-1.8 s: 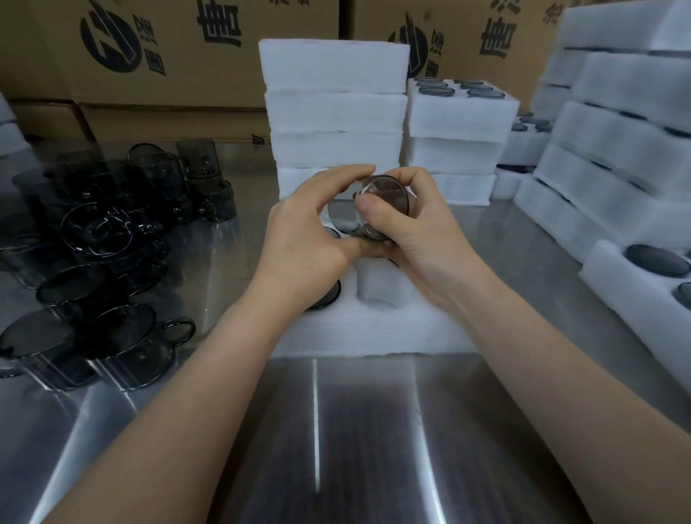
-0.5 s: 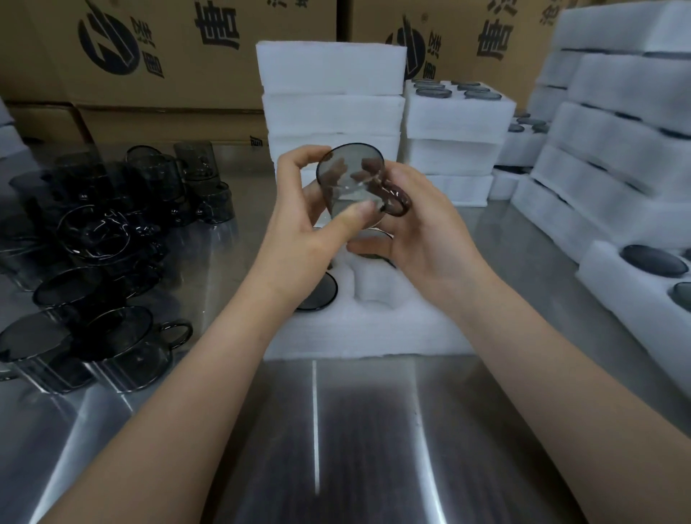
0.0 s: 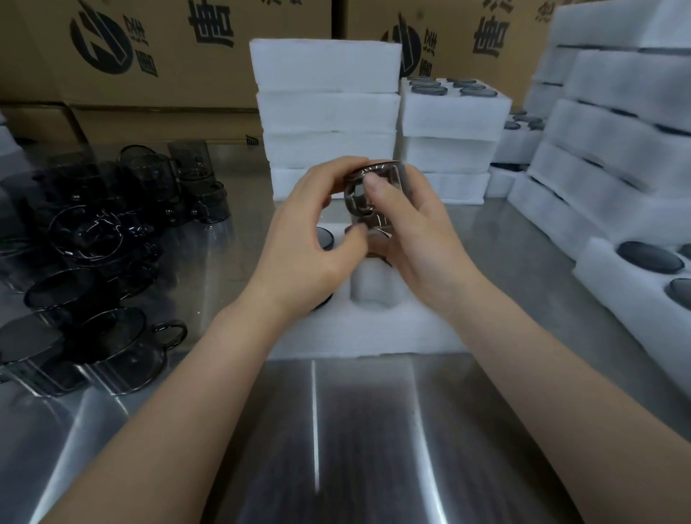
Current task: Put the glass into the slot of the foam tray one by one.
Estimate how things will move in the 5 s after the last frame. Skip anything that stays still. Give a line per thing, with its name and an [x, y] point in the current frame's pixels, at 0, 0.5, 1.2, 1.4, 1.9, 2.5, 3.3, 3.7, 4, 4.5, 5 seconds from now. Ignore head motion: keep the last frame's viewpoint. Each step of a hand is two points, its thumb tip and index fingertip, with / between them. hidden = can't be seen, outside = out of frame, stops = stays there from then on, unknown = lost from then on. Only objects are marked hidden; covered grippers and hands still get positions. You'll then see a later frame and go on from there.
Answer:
smoky glass mug: [374, 197] [369, 203] [366, 204] [364, 203] [366, 204] [362, 202] [376, 209] [368, 212] [364, 211] [368, 211] [384, 211]
left hand: [361, 223]/[366, 166] [387, 240]/[378, 165] [367, 235]/[366, 161] [369, 231]/[364, 157] [386, 246]/[365, 168] [396, 249]/[362, 155] [387, 256]/[385, 146] [392, 240]/[352, 139] [390, 243]/[361, 149] [389, 250]/[370, 151] [297, 182]/[300, 165]
right hand: [363, 179]/[356, 170] [391, 164]/[358, 169] [334, 215]/[347, 174] [343, 196]/[351, 160] [398, 158]/[361, 149] [374, 168]/[339, 187] [383, 154]/[326, 181] [352, 199]/[356, 173] [366, 177]/[364, 177] [394, 159]/[354, 168] [392, 176]/[387, 171]

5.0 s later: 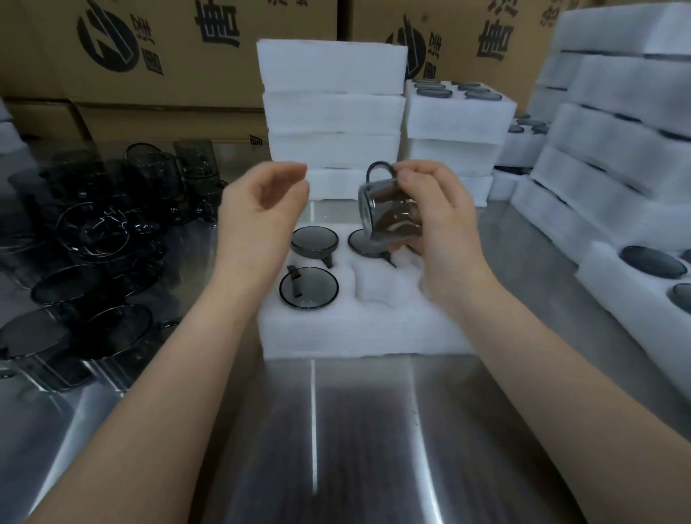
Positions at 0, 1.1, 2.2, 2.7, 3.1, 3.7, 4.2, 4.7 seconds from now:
smoky glass mug: [390, 212] [369, 287] [366, 285] [376, 287] stops
smoky glass mug: [211, 202] [211, 202] [206, 188] [218, 189] [245, 194] [340, 175] [365, 187] [347, 201]
left hand: [303, 182]/[306, 165] [299, 222]/[312, 210] [253, 197]/[235, 172] [234, 213]/[224, 211] [244, 210]/[248, 206] [338, 201]/[343, 190] [354, 213]/[330, 178] [380, 232]/[360, 169]
right hand: [398, 178]/[393, 172] [323, 293]/[352, 277] [338, 246]/[371, 275] [338, 247]/[359, 272] [337, 247]/[358, 272] [389, 183]/[386, 164] [399, 181]/[382, 177] [361, 225]/[350, 182]

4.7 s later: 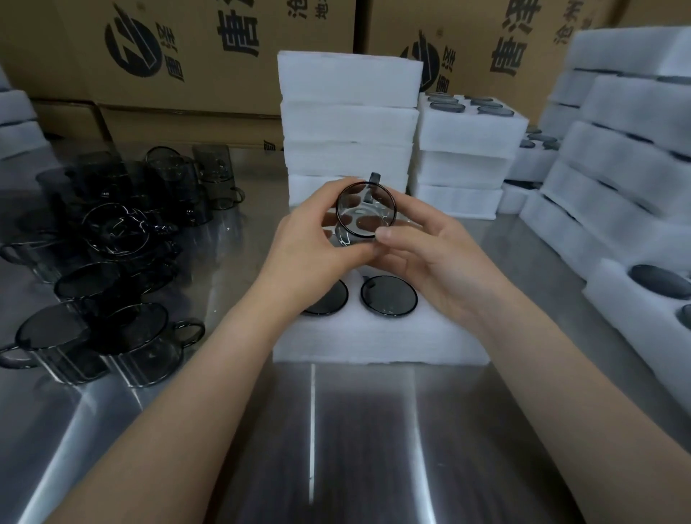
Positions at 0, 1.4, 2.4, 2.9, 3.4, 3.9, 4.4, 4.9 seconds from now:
smoky glass mug: [364, 213] [372, 229] [380, 223] [384, 201] [373, 203] [372, 200] [351, 190] [376, 215]
left hand: [392, 243]/[375, 181] [377, 260]/[382, 196] [366, 247]/[374, 155] [375, 179]/[388, 175] [377, 224]/[357, 148] [374, 236]/[369, 155] [359, 213]/[325, 149] [376, 256]/[361, 171]
right hand: [373, 235]/[364, 193] [355, 262]/[371, 211] [405, 204]/[393, 201] [428, 184]/[409, 190] [410, 182]/[422, 228] [410, 188]/[398, 239] [406, 194]/[394, 199] [379, 220]/[377, 183]

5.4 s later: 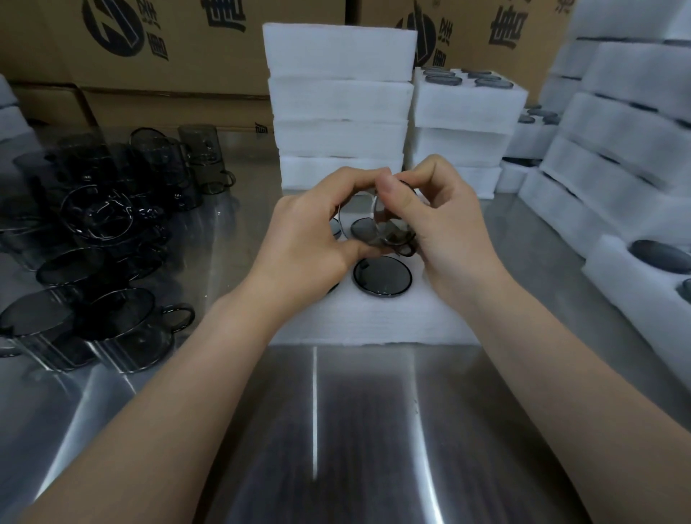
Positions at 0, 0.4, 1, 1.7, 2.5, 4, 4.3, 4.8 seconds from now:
smoky glass mug: [377, 214] [370, 194] [380, 197] [387, 199] [388, 192] [382, 204] [380, 211] [382, 210]
left hand: [386, 248]/[386, 173] [378, 235]/[362, 157] [385, 232]/[367, 151] [405, 237]/[390, 159] [395, 236]/[384, 156] [394, 243]/[358, 137] [393, 242]/[372, 140] [397, 248]/[379, 133]
right hand: [375, 182]/[400, 197] [395, 172]/[372, 156] [420, 149]/[385, 175] [370, 179]/[367, 169] [420, 143]/[365, 151] [351, 221]/[368, 153] [374, 184]/[360, 163] [385, 167]/[354, 165]

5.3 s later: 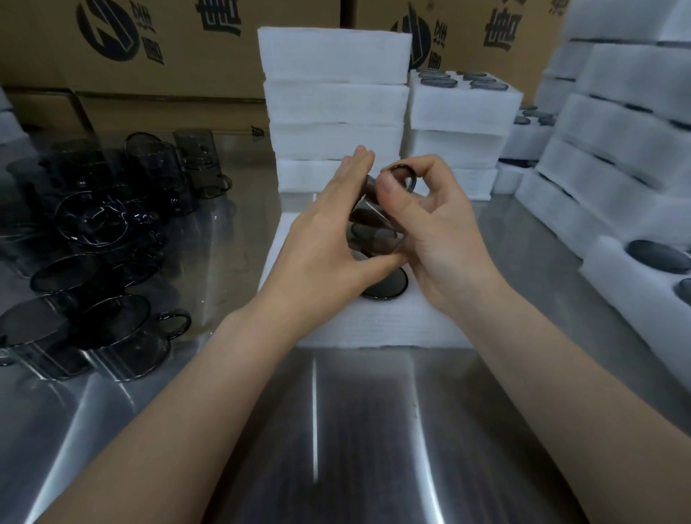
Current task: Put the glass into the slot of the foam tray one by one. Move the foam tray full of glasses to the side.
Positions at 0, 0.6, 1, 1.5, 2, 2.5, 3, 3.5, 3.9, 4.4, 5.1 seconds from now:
smoky glass mug: [381, 281] [381, 281] [381, 281] [381, 281] [381, 281] [381, 281] [376, 256] [502, 205] [510, 205] [522, 205] [533, 202]
smoky glass mug: [378, 217] [421, 191] [446, 259] [444, 274] [444, 279] [450, 280] [444, 271] [540, 236] [544, 235] [549, 234] [556, 229]
white foam tray with glasses: [376, 281] [376, 281] [376, 281] [376, 281] [376, 281] [377, 279] [377, 265] [480, 234] [477, 229] [504, 228] [515, 223]
left hand: [404, 253]/[369, 150] [388, 214]/[361, 157] [312, 224]/[327, 214] [310, 228]/[324, 217] [313, 228]/[322, 211] [310, 235]/[273, 226] [301, 202]/[286, 186] [321, 235]/[312, 209] [325, 242]/[314, 217] [331, 253]/[320, 230] [331, 157]/[336, 130]
right hand: [376, 181]/[390, 182] [421, 152]/[433, 139] [409, 216]/[406, 229] [387, 246]/[406, 245] [372, 260]/[390, 221] [408, 239]/[437, 207] [419, 233]/[436, 210] [505, 219]/[553, 241] [439, 271]/[441, 215] [449, 236]/[437, 216] [388, 244]/[373, 238]

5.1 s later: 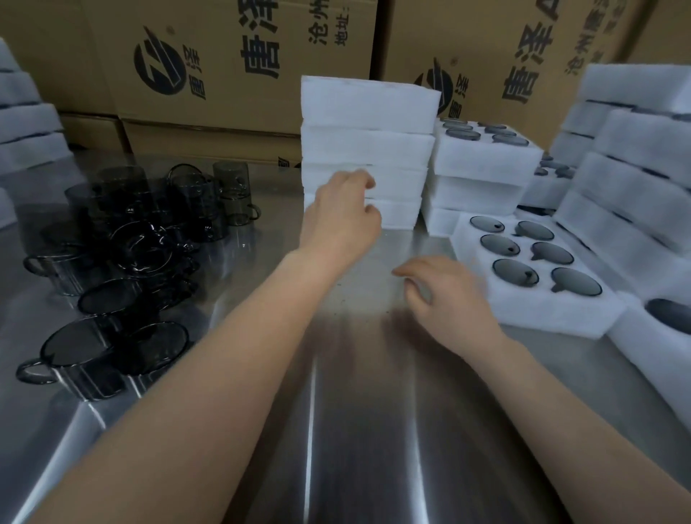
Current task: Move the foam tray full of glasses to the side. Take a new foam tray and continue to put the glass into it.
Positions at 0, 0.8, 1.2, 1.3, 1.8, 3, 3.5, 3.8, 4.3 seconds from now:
smoky glass mug: [231, 182] [231, 182] [231, 182] [231, 182] [231, 182] [231, 182] [244, 184] [239, 186] [301, 159]
empty white foam tray: [369, 105] [371, 103] [375, 78] [386, 69] [431, 173] [389, 300] [386, 301] [386, 301] [399, 323]
left hand: [364, 200]/[369, 176] [346, 110]/[344, 83] [349, 96]/[349, 63] [357, 91]/[358, 57] [396, 194]/[400, 147] [341, 158]/[333, 154] [257, 184]/[251, 182] [243, 188]/[242, 185] [291, 160]/[307, 158]
right hand: [412, 284]/[397, 278] [393, 287]/[381, 283] [394, 288]/[382, 283] [393, 287]/[383, 284] [445, 279]/[422, 266] [459, 282]/[439, 248] [460, 283]/[432, 256] [459, 289]/[430, 258] [464, 296]/[436, 283]

